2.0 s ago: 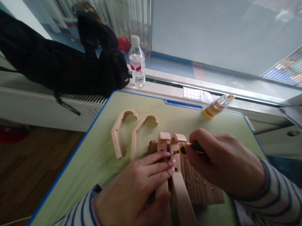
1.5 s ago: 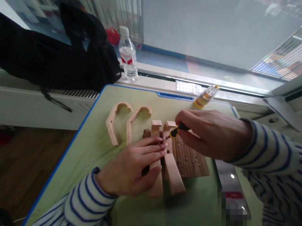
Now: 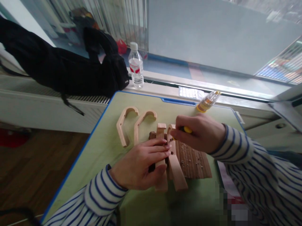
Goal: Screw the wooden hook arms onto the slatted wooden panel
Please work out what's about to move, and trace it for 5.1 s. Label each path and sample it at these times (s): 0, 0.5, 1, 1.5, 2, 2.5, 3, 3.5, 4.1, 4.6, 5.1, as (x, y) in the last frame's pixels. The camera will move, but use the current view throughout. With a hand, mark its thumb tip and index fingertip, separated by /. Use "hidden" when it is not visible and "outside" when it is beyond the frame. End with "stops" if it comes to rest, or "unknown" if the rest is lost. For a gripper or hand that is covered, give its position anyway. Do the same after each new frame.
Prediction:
yellow and black screwdriver: (181, 130) (174, 129) (177, 130) (179, 130) (177, 132) (178, 132) (183, 133) (178, 136) stops
right hand: (173, 134)/(179, 134) (172, 137)/(160, 126) (177, 122)/(177, 122) (181, 128)/(180, 120) (177, 134)/(175, 131) (176, 134)/(179, 132) (182, 136)/(181, 129) (176, 136)/(180, 136) (179, 135)/(184, 135) (179, 140)/(181, 139) (177, 136)/(181, 137)

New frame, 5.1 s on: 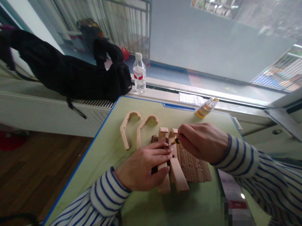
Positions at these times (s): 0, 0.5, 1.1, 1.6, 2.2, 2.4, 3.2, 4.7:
right hand: (179, 139)/(182, 140) (185, 138)/(186, 137) (181, 139)/(184, 140) (179, 135)/(179, 134) (183, 145)/(179, 138) (179, 142)/(181, 140) (179, 134)/(183, 136) (178, 138)/(183, 142)

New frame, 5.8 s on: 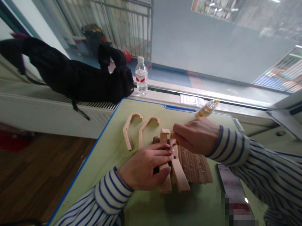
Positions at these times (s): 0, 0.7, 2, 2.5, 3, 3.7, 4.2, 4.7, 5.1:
yellow and black screwdriver: (179, 141) (183, 143) (185, 138) (182, 139) (181, 139) (186, 139) (183, 139) stops
right hand: (175, 137)/(179, 137) (182, 145)/(180, 140) (183, 137)/(187, 136) (183, 142)/(181, 139) (180, 138)/(183, 138) (188, 140)/(187, 136) (182, 144)/(184, 142) (180, 138)/(178, 133) (178, 138)/(181, 138)

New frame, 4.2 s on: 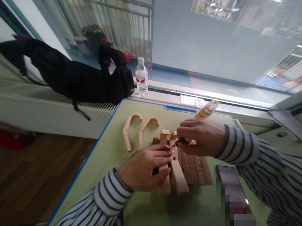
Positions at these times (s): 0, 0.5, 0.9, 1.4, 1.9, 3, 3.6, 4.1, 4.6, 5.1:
right hand: (181, 145)/(184, 143) (180, 139)/(177, 135) (177, 140)/(181, 139) (181, 144)/(180, 140) (180, 140)/(183, 141) (186, 142)/(183, 137) (180, 142)/(180, 141) (179, 139)/(182, 139) (182, 144)/(181, 139) (181, 143)/(182, 139)

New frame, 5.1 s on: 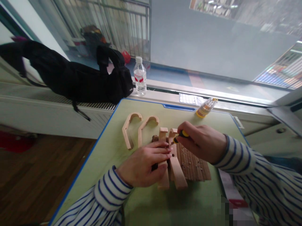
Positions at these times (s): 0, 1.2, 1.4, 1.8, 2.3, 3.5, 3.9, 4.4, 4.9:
left hand: (165, 166)/(176, 158) (180, 140)/(180, 141) (181, 140)/(179, 139) (181, 141)/(182, 143) (182, 141)/(182, 140) (182, 142)/(181, 139) stops

